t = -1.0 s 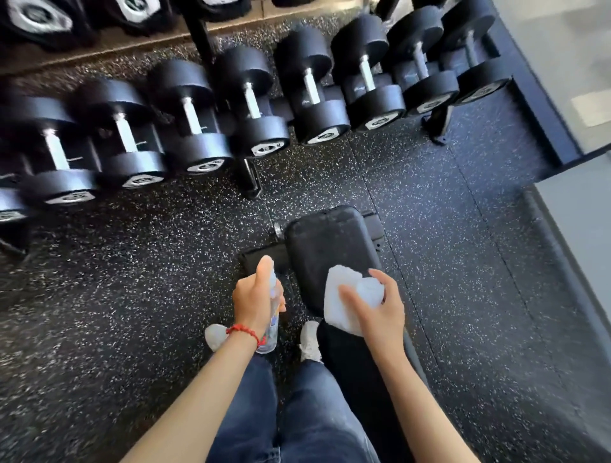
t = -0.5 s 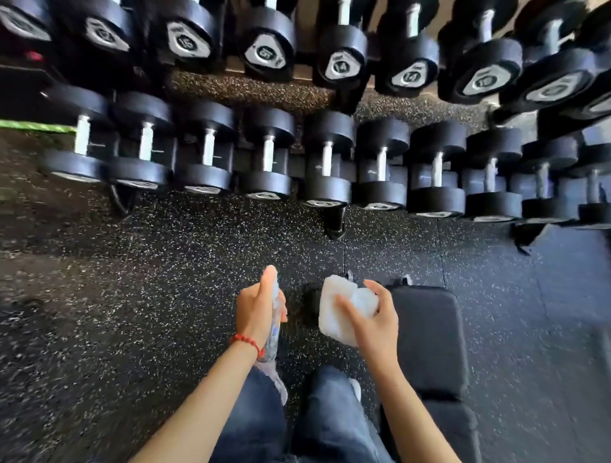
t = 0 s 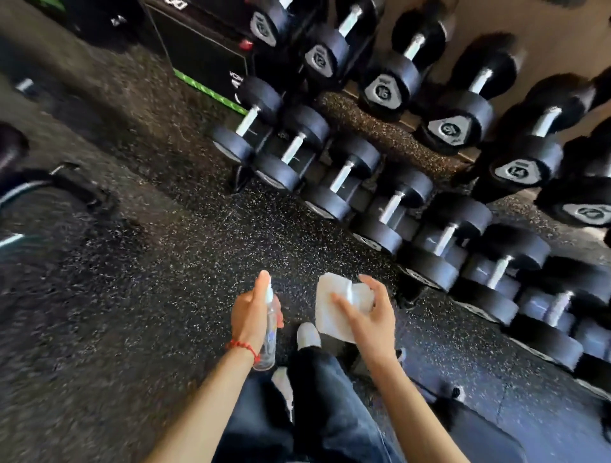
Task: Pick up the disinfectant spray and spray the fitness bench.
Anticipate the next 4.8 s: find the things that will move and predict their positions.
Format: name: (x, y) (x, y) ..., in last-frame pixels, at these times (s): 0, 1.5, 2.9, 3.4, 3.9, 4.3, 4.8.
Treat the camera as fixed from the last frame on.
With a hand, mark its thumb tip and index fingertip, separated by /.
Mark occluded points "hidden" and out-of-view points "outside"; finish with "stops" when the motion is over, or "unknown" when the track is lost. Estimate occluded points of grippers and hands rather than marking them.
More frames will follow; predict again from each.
clear spray bottle: (268, 327) (28, 84) outside outside outside outside outside
folded white wipe: (339, 305) (85, 55) outside outside outside outside outside
left hand: (266, 270)/(278, 313) outside/(35, 77) outside outside outside outside outside
right hand: (333, 295)/(355, 277) (69, 44)/(88, 34) outside outside outside outside outside

